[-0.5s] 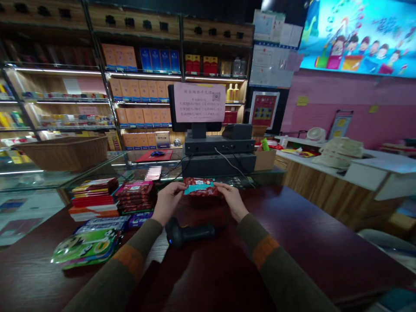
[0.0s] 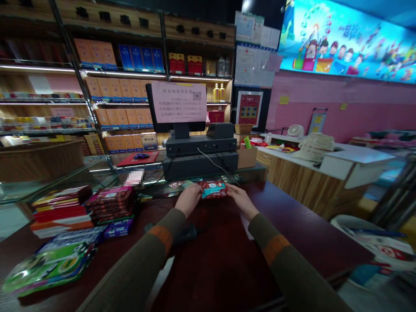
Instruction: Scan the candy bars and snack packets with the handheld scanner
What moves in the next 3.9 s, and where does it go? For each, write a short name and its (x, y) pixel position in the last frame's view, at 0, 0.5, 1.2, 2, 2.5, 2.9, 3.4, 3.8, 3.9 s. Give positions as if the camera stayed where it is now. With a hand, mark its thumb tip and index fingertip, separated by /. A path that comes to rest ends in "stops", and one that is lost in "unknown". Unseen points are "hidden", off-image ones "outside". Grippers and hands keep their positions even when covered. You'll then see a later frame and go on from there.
brown and teal snack packet: (213, 189) (224, 195) (223, 195) (219, 197) stops
left hand: (199, 194)/(204, 195) (212, 197)/(215, 200) (216, 201)/(215, 201) (211, 203)/(211, 203) (193, 202)/(194, 203) (164, 204)/(166, 200) (130, 208)/(134, 197) (115, 207)/(114, 194) (112, 207)/(110, 195)

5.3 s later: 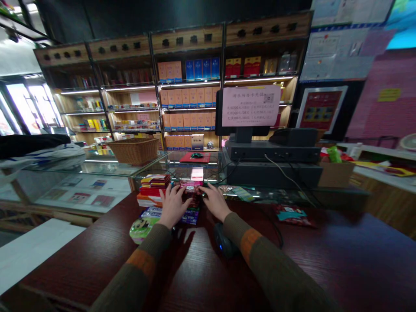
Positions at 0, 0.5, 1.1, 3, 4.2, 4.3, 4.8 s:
brown and pink snack packet: (191, 186) (197, 189) (222, 194) (227, 201) (224, 203) (224, 203) (220, 205)
left hand: (189, 198)/(186, 187) (188, 197)/(194, 191) (212, 201)/(217, 196) (217, 213)/(217, 188) (219, 216)/(216, 193) stops
right hand: (206, 198)/(199, 187) (209, 197)/(205, 191) (237, 199)/(229, 196) (241, 192)/(239, 195) (240, 198)/(236, 193) (241, 200)/(237, 196) (242, 230)/(238, 219)

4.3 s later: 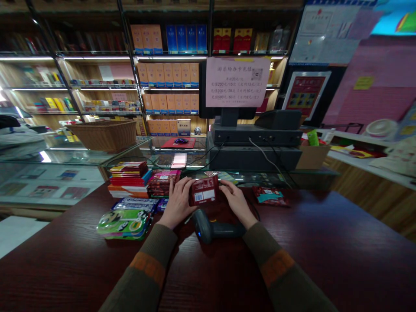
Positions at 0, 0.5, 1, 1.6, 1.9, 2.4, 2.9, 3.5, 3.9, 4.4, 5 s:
brown and pink snack packet: (205, 190) (201, 192) (199, 191) (196, 188) (195, 189) (195, 189) (196, 189) (200, 190) (202, 190) (203, 190) (208, 187)
black handheld barcode scanner: (213, 230) (213, 230) (213, 228) (221, 222) (224, 227) (223, 225) (215, 232) stops
left hand: (198, 203)/(195, 181) (196, 204)/(194, 182) (194, 203)/(192, 181) (188, 201)/(187, 180) (187, 202)/(187, 180) (188, 201)/(187, 179) (188, 202)/(187, 179) (191, 201)/(191, 180) (193, 202)/(194, 181) stops
right hand: (221, 186)/(219, 182) (221, 216)/(218, 205) (222, 243)/(211, 219) (231, 235)/(221, 216) (233, 239)/(223, 221) (233, 240)/(221, 219) (225, 248)/(214, 226) (229, 195)/(225, 191) (219, 189)/(216, 184) (217, 190)/(219, 190) (221, 184)/(221, 188)

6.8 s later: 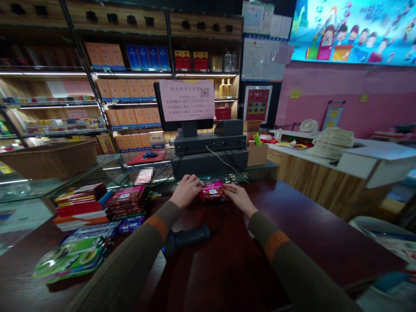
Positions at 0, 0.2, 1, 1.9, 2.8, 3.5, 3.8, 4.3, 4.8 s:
brown and pink snack packet: (213, 192) (221, 191) (232, 191) (229, 194) stops
left hand: (200, 190)/(200, 192) (209, 189)/(208, 191) (220, 192)/(220, 193) (217, 195)/(222, 192) (194, 195)/(199, 194) (147, 198)/(151, 190) (129, 199)/(128, 191) (111, 201)/(107, 195) (109, 200)/(106, 197)
right hand: (223, 191)/(222, 186) (231, 191)/(230, 186) (244, 192)/(240, 187) (245, 192)/(241, 187) (228, 192)/(224, 188) (186, 194)/(183, 189) (173, 195)/(169, 191) (153, 197)/(151, 193) (145, 194)/(142, 191)

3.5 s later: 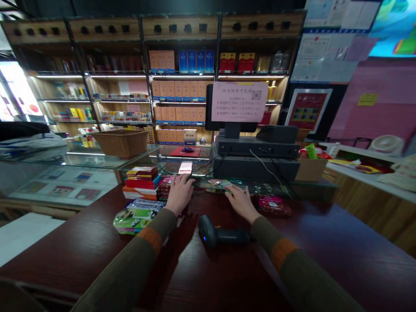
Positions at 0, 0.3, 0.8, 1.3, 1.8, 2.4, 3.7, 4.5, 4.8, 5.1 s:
brown and pink snack packet: (166, 182) (166, 182) (166, 182) (166, 182) (173, 182) (180, 184) (219, 196) (219, 197) (216, 199) (215, 199)
left hand: (192, 187)/(196, 181) (179, 184)/(178, 178) (165, 183)/(161, 177) (164, 182)/(160, 179) (164, 181)/(168, 184) (168, 186)/(174, 183) (204, 201)/(209, 194) (202, 198)/(205, 198) (201, 197)/(201, 195) (201, 197)/(201, 186)
right hand: (226, 192)/(223, 187) (214, 191)/(210, 185) (197, 188)/(194, 184) (189, 183)/(186, 180) (184, 184)/(180, 182) (192, 187)/(188, 181) (236, 207)/(230, 191) (233, 199)/(232, 200) (230, 199)/(232, 203) (229, 198)/(230, 202)

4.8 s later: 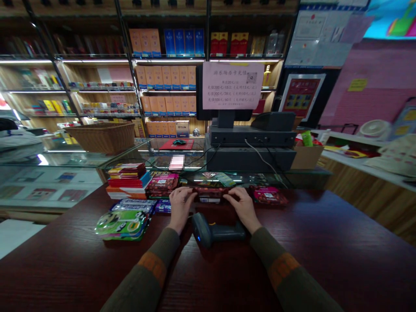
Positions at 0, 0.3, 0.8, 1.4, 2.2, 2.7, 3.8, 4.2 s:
brown and pink snack packet: (210, 195) (209, 194) (210, 194) (208, 195) (203, 189) (195, 186) (194, 187) hidden
black handheld barcode scanner: (213, 232) (213, 232) (213, 232) (213, 232) (213, 232) (213, 231) (214, 223) (214, 225)
left hand: (194, 193)/(194, 191) (193, 194)/(193, 181) (201, 205)/(197, 179) (198, 206)/(197, 182) (194, 201)/(191, 180) (187, 198)/(182, 178) (187, 198)/(183, 179) unknown
right hand: (225, 194)/(227, 197) (224, 193)/(225, 197) (223, 189)/(225, 192) (221, 190)/(223, 193) (226, 194)/(224, 189) (224, 250)/(212, 224) (225, 232)/(213, 218) (225, 234)/(212, 212)

